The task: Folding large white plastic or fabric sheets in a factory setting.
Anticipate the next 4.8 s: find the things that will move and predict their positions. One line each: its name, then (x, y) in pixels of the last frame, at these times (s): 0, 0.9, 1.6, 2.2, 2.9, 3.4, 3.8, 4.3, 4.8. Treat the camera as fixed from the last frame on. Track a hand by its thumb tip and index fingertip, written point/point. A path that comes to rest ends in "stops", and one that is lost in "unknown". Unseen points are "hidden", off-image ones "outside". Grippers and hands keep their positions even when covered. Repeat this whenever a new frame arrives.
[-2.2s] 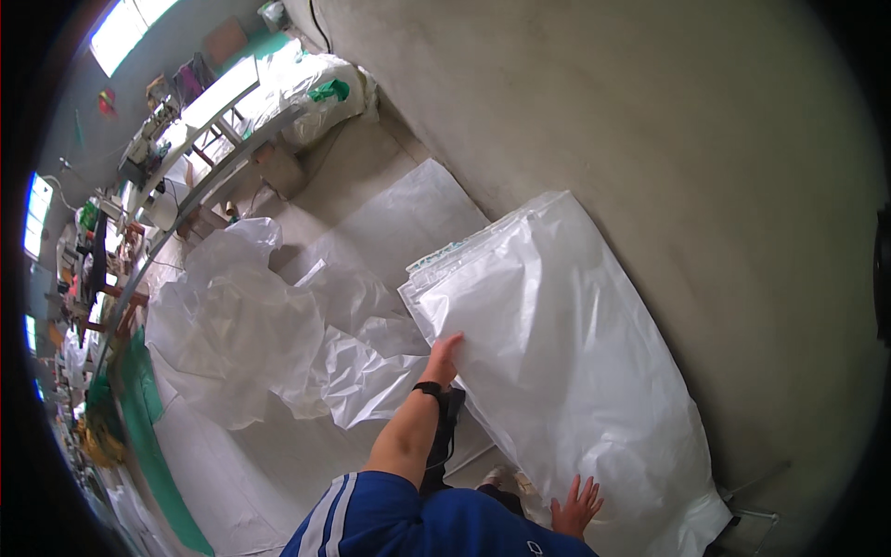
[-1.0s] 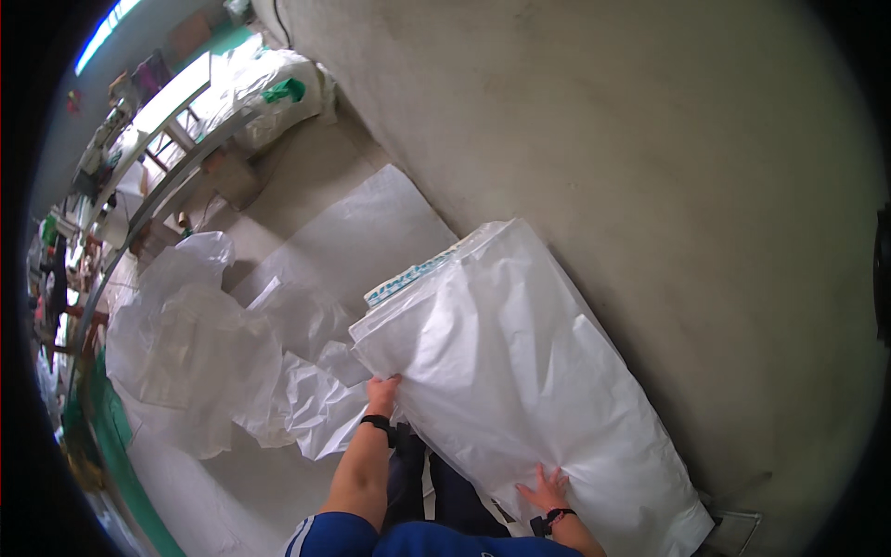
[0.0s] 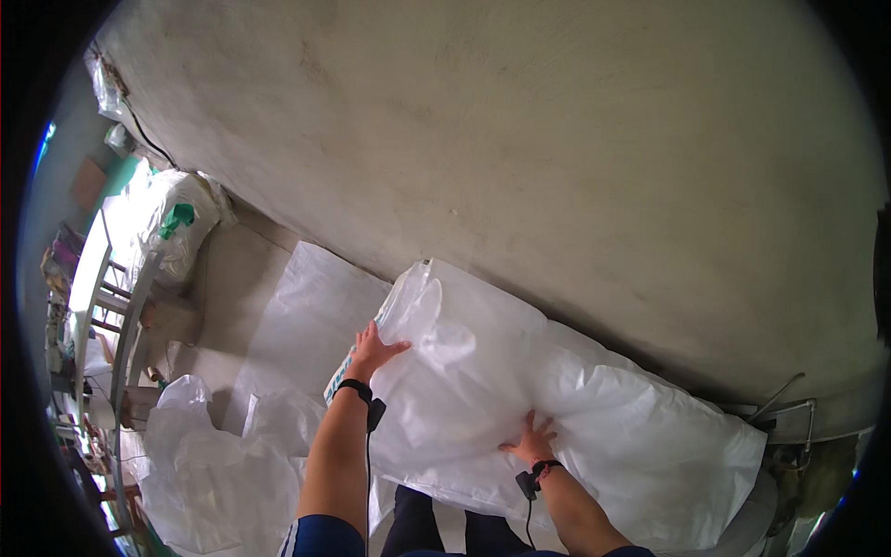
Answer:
stack of folded white plastic sheets: (543, 411) (583, 436) (517, 412) (467, 450) stops
large crinkled white plastic sheet: (285, 466) (285, 466) (285, 466) (285, 466) (285, 466) (285, 552) (323, 556) hidden hidden
left hand: (408, 349)/(371, 321) (482, 441)/(503, 422) (407, 471)/(385, 446) outside (386, 521)/(376, 512) (388, 534)/(388, 539) (439, 548)/(436, 537) unknown
right hand: (499, 450)/(537, 411) (514, 445)/(546, 413) (517, 441)/(557, 404) (464, 397)/(459, 375) outside/(461, 549) outside/(476, 543) (492, 553)/(477, 531) (415, 531)/(410, 516) outside

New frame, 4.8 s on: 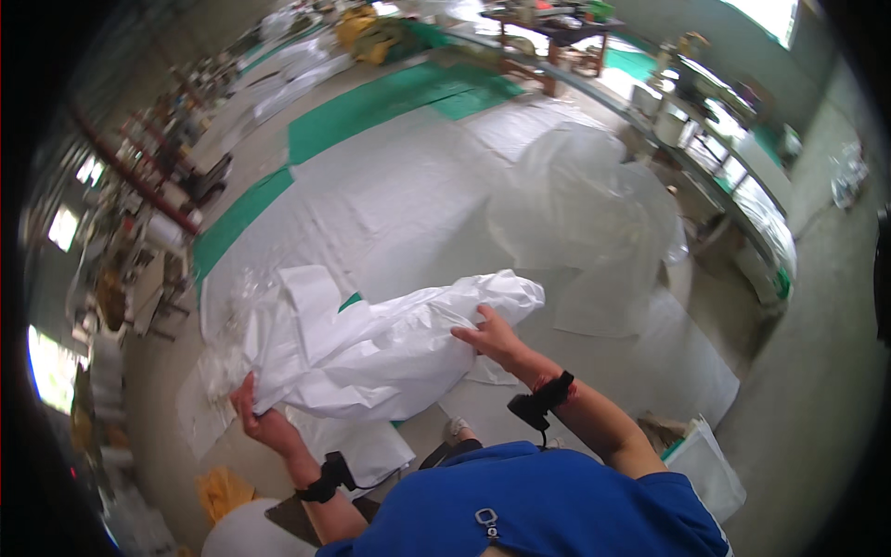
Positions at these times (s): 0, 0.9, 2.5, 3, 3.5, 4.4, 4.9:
large crinkled white plastic sheet: (383, 348) (433, 321) (383, 332) (304, 266) (362, 317) (393, 399) (381, 362)
left hand: (258, 390)/(250, 374) (441, 439)/(433, 431) outside/(233, 555) (143, 290)/(155, 305) (351, 335)/(343, 333) (476, 373)/(473, 372) (475, 383)/(472, 384)
right hand: (456, 329)/(473, 307) (519, 242)/(508, 232) (591, 78)/(593, 77) (409, 78)/(408, 73) (394, 297)/(390, 306) (405, 371)/(400, 367) (344, 277)/(352, 269)

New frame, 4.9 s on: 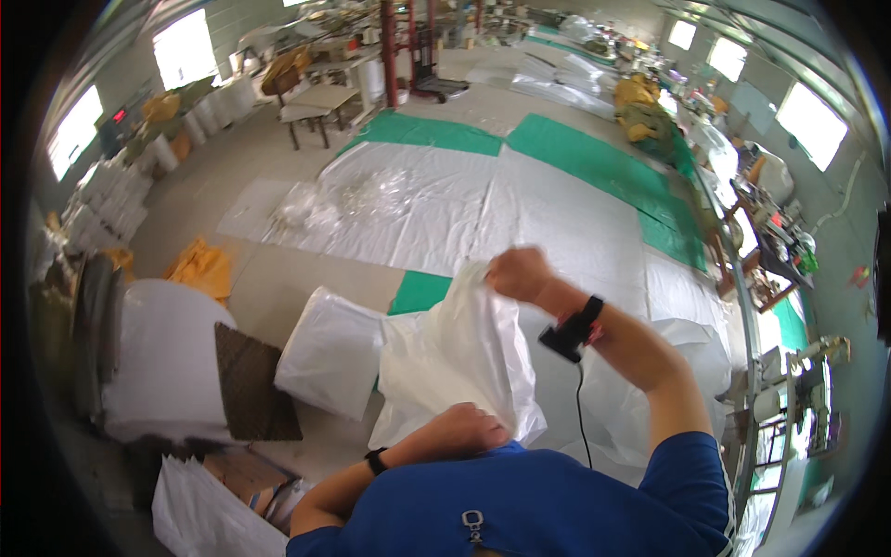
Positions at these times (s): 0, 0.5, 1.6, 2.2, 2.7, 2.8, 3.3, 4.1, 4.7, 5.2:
large crinkled white plastic sheet: (459, 362) (525, 340) (473, 360) (483, 361) (498, 342) (499, 344) (506, 351) (521, 339) (496, 293) (517, 246)
left hand: (493, 441)/(490, 440) (431, 345)/(446, 337) (326, 340)/(324, 329) (383, 330)/(389, 322) (345, 287)/(338, 278) (342, 282)/(336, 276) (352, 284)/(347, 277) (321, 311)/(315, 307) (386, 169)/(380, 163) (453, 63)/(449, 62)
right hand: (492, 276)/(501, 277) (596, 265)/(590, 254) (570, 350)/(589, 339) (586, 369)/(566, 356) (593, 317)/(597, 318) (602, 309)/(606, 307) (624, 303)/(632, 300) (622, 258)/(609, 257) (566, 306)/(582, 278) (433, 415)/(421, 388)

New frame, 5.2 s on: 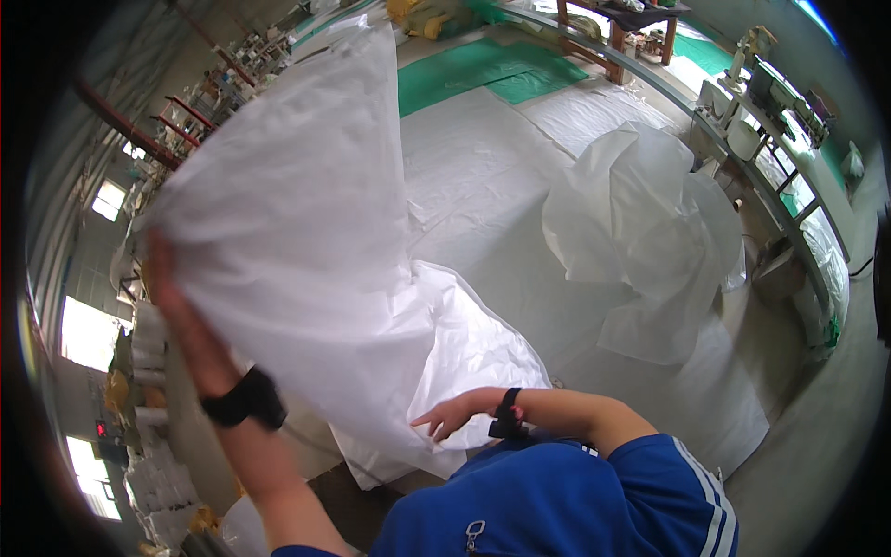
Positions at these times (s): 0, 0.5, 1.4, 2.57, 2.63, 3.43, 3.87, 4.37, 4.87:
large crinkled white plastic sheet: (341, 278) (245, 385) (375, 368) (452, 372) (440, 364) (348, 402) (361, 400) (423, 363) (398, 373)
right hand: (442, 435)/(419, 420) (476, 285)/(482, 284) (495, 194)/(498, 186) (380, 286)/(377, 281) (373, 314)/(372, 312) (379, 240)/(365, 223) (506, 120)/(498, 122) (627, 153)/(615, 143) (646, 264)/(619, 218)

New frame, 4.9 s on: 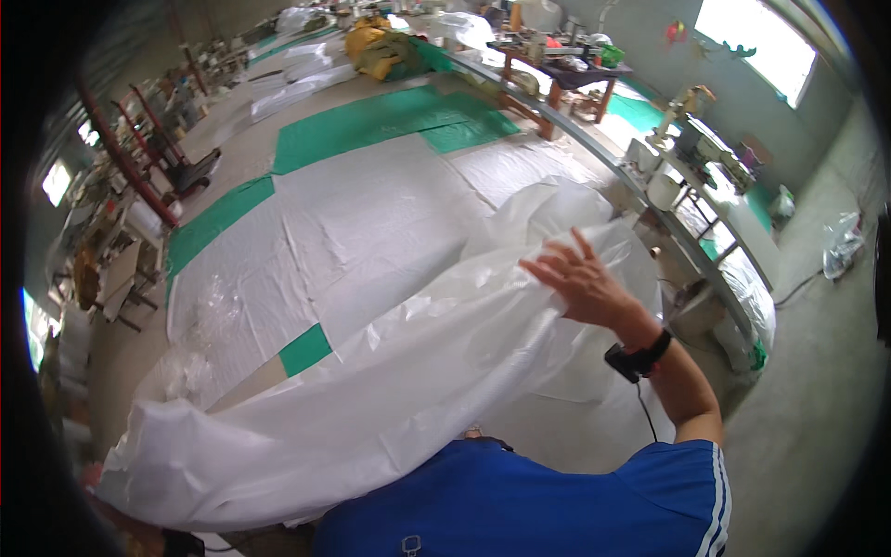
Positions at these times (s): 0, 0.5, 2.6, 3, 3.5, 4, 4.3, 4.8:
large crinkled white plastic sheet: (328, 399) (303, 407) (164, 275) (314, 383) (357, 375) (373, 442) (380, 439) (419, 429)
right hand: (562, 306)/(535, 264) (528, 237)/(519, 228) (338, 199)/(322, 190) (480, 294)/(473, 294) (304, 384)/(305, 382) (363, 430)/(344, 432) (378, 431)/(344, 403) (389, 412)/(341, 391)

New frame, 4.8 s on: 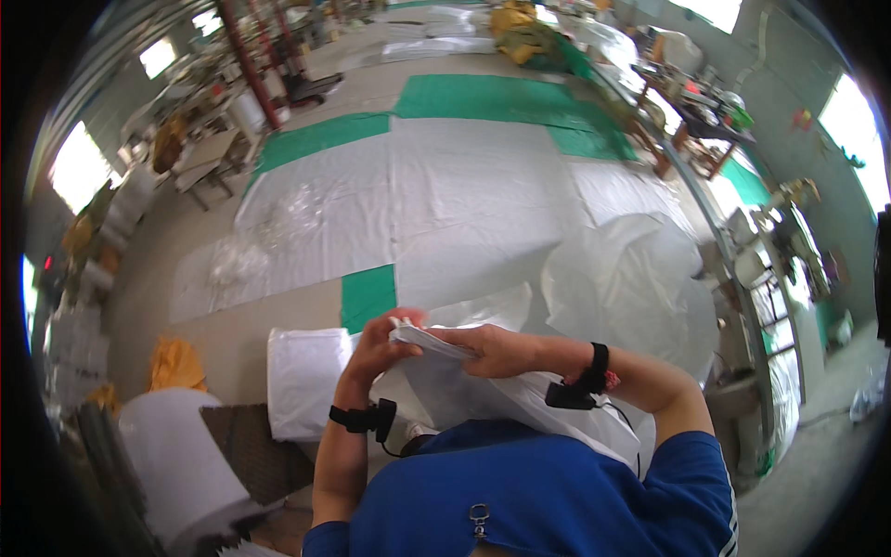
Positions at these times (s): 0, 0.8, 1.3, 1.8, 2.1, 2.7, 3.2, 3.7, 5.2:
large crinkled white plastic sheet: (487, 390) (505, 386) (554, 493) (573, 525) (574, 525) (586, 556) (581, 539) (576, 550) outside
left hand: (423, 352)/(410, 311) (431, 303)/(417, 294) (554, 483)/(574, 444) (581, 509)/(607, 488) (592, 514)/(609, 512) (607, 546)/(614, 538) (584, 553)/(598, 551) (586, 546)/(593, 547) (537, 510)/(566, 501)
right hand: (468, 363)/(428, 326) (637, 441)/(655, 433) (575, 487)/(610, 464) (600, 540)/(623, 528) (598, 553)/(628, 543) outside outside outside unknown

